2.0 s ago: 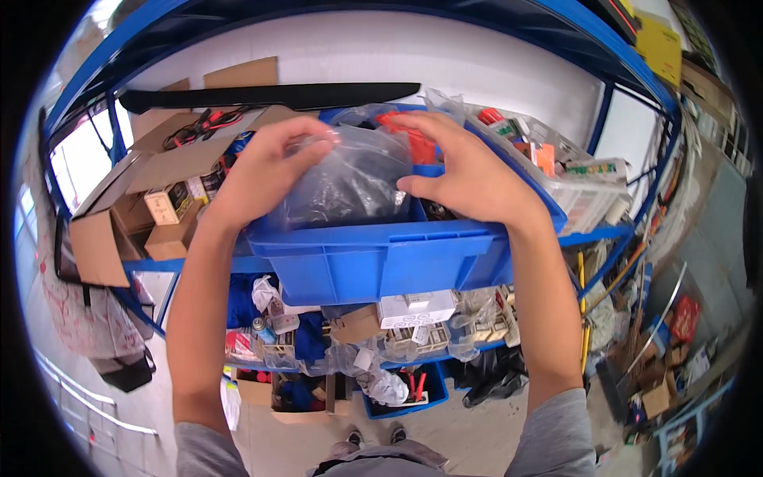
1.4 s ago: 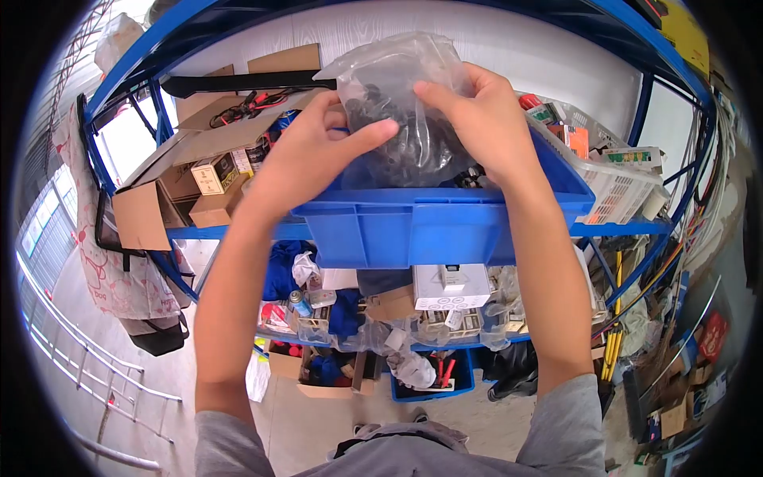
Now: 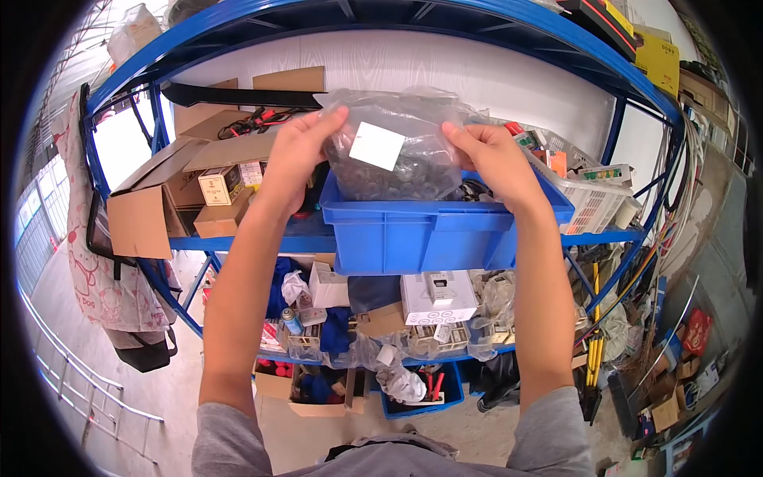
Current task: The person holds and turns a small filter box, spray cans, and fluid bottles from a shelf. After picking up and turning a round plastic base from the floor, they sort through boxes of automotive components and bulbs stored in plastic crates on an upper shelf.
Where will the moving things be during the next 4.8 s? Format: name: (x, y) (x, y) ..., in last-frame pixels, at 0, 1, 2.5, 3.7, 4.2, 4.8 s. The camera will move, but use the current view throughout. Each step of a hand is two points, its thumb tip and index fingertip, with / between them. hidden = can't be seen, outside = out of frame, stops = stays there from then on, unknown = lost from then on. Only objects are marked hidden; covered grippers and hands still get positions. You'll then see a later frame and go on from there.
clear plastic bag of black parts: (393, 149) (399, 85) (404, 192) (412, 187) stops
large blue divided plastic bin: (435, 215) (435, 215) (435, 215) (445, 201) (463, 199) (461, 198)
left hand: (344, 115)/(348, 120) (371, 92)/(373, 52) (394, 201)/(403, 178) (406, 231)/(409, 203) (425, 242)/(403, 193) (567, 225)/(566, 211)
right hand: (444, 126)/(454, 159) (433, 122)/(436, 66) (431, 186)/(440, 188) (521, 264)/(547, 234) (528, 266)/(557, 240) (629, 239)/(631, 228)

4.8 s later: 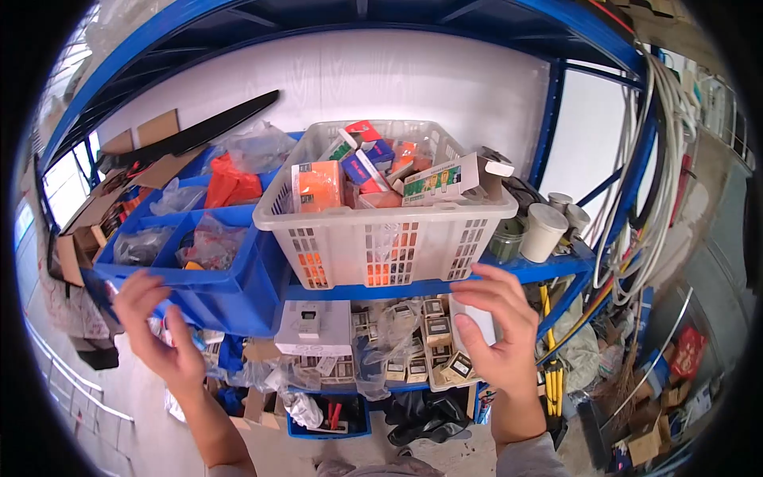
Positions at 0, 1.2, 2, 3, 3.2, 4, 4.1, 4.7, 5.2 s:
green and white bulb box with handwriting: (444, 181) (471, 155) (341, 353) (355, 387) (371, 387) (396, 397) (397, 397) (394, 401) (401, 405)
white cardboard bulb tray with holes: hidden hidden hidden (423, 379) (438, 365) (432, 350) (433, 350) (429, 375) (432, 373)
left hand: (170, 305)/(159, 288) (358, 289)/(330, 199) (319, 349)/(265, 318) (360, 414)/(330, 374) (361, 407)/(336, 373) (408, 432)/(377, 393) (404, 431)/(378, 391) (404, 418)/(387, 375) (395, 424)/(385, 381)
right hand: (455, 319)/(458, 297) (542, 178)/(545, 154) (406, 438)/(434, 435) (433, 378)/(441, 363) (460, 360)/(460, 343) (466, 334)/(439, 328) (451, 340)/(435, 325) (425, 372)/(446, 329) (434, 365)/(455, 321)

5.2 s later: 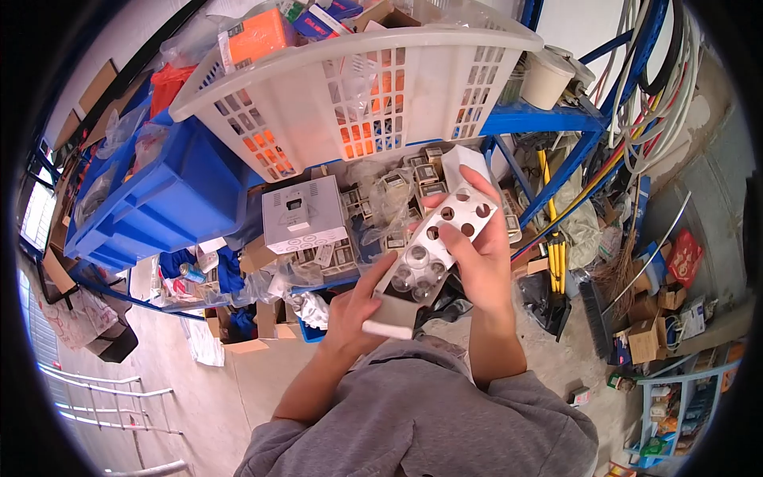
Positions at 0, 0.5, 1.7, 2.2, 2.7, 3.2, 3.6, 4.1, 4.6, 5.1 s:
green and white bulb box with handwriting: (408, 286) (408, 274) (389, 287) (372, 275) (373, 265) (479, 201) (471, 192) (441, 212) (470, 203) (510, 157)
orange shrink-wrapped box pack: (256, 38) (256, 38) (256, 38) (256, 38) (256, 38) (256, 38) (256, 38) (247, 24) outside (191, 25)
left hand: (405, 311)/(385, 259) (398, 300)/(383, 272) (388, 297)/(364, 235) (355, 280)/(336, 212) (380, 299)/(344, 238) (258, 117)/(207, 71) (231, 15)/(201, 19) outside outside (141, 99)/(129, 8)
right hand: (441, 227)/(460, 169) (428, 251)/(445, 190) (383, 267)/(386, 238) (383, 286)/(382, 238) (395, 294)/(406, 213) (464, 250)/(507, 170) (470, 227)/(503, 164) (446, 239)/(465, 177) (478, 232)/(509, 172) (549, 199)/(573, 118)

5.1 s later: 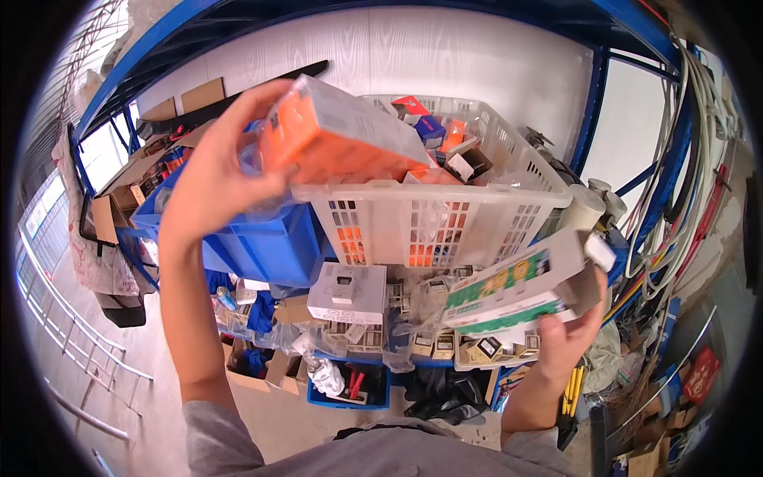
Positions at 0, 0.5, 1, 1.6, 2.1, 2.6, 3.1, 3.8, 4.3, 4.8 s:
green and white bulb box with handwriting: (522, 286) (571, 151) (512, 157) (537, 162) (528, 164) hidden hidden hidden hidden hidden
orange shrink-wrapped box pack: (337, 137) (349, 148) (340, 158) (370, 147) (356, 170) stops
left hand: (286, 170)/(288, 87) (297, 200)/(310, 131) (312, 196)/(329, 125) (367, 176)/(383, 114) (267, 254)/(243, 207) outside outside outside unknown
right hand: (540, 317)/(578, 259) (612, 159)/(623, 143) (527, 174)/(539, 134) (543, 183)/(555, 149) (539, 204)/(556, 165) (532, 389)/(500, 372) unknown

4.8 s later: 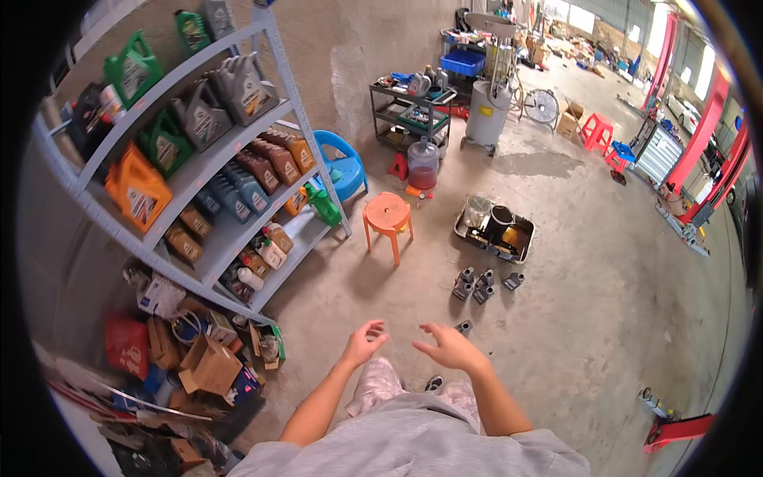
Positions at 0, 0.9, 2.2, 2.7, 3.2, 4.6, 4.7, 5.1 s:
round orange plastic stool: (387, 215) (385, 219) outside outside outside stops
left hand: (387, 336)/(382, 322) (373, 212)/(367, 211) (481, 471)/(490, 474) outside unknown
right hand: (414, 344)/(421, 328) (405, 218)/(408, 231) outside outside outside unknown

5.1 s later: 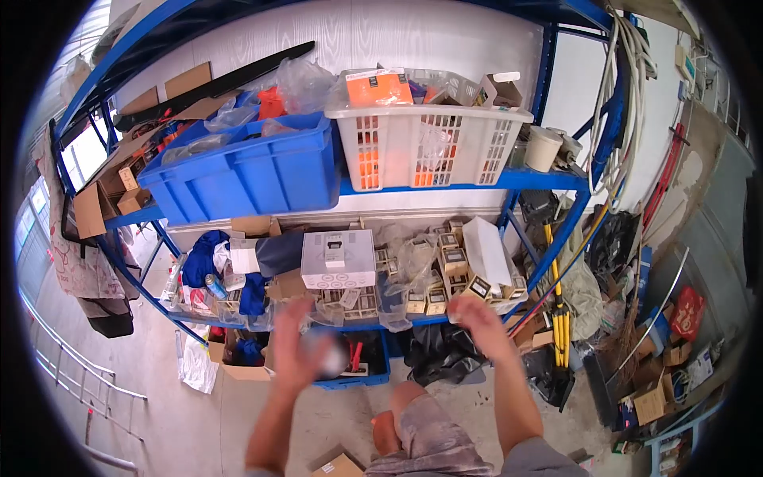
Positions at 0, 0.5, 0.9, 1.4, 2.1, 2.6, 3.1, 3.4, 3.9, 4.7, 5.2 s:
green and white bulb box with open flap: hidden (373, 51) (373, 51) (373, 51) (373, 51) (374, 84) (399, 38) (400, 26) (372, 63) (330, 106) (331, 95)
green and white bulb box: hidden hidden hidden hidden hidden hidden (369, 46) (369, 46) (369, 46) (396, 63) (412, 73)
left hand: (322, 336)/(310, 307) (368, 113)/(358, 86) (367, 138)/(358, 114) (367, 150)/(359, 121) (379, 111)/(340, 64) (394, 119)/(353, 79) (400, 44)/(389, 26) (420, 33)/(406, 14) (363, 70)/(348, 41) (322, 115)/(299, 86) (326, 102)/(309, 74)
right hand: (460, 308)/(453, 302) (437, 117)/(434, 99) (430, 121)/(433, 110) (436, 122)/(440, 116) (405, 74)/(421, 94) (393, 89)/(395, 78) outside outside (406, 6)/(408, 19) (355, 72)/(356, 65) (410, 52)/(403, 66)

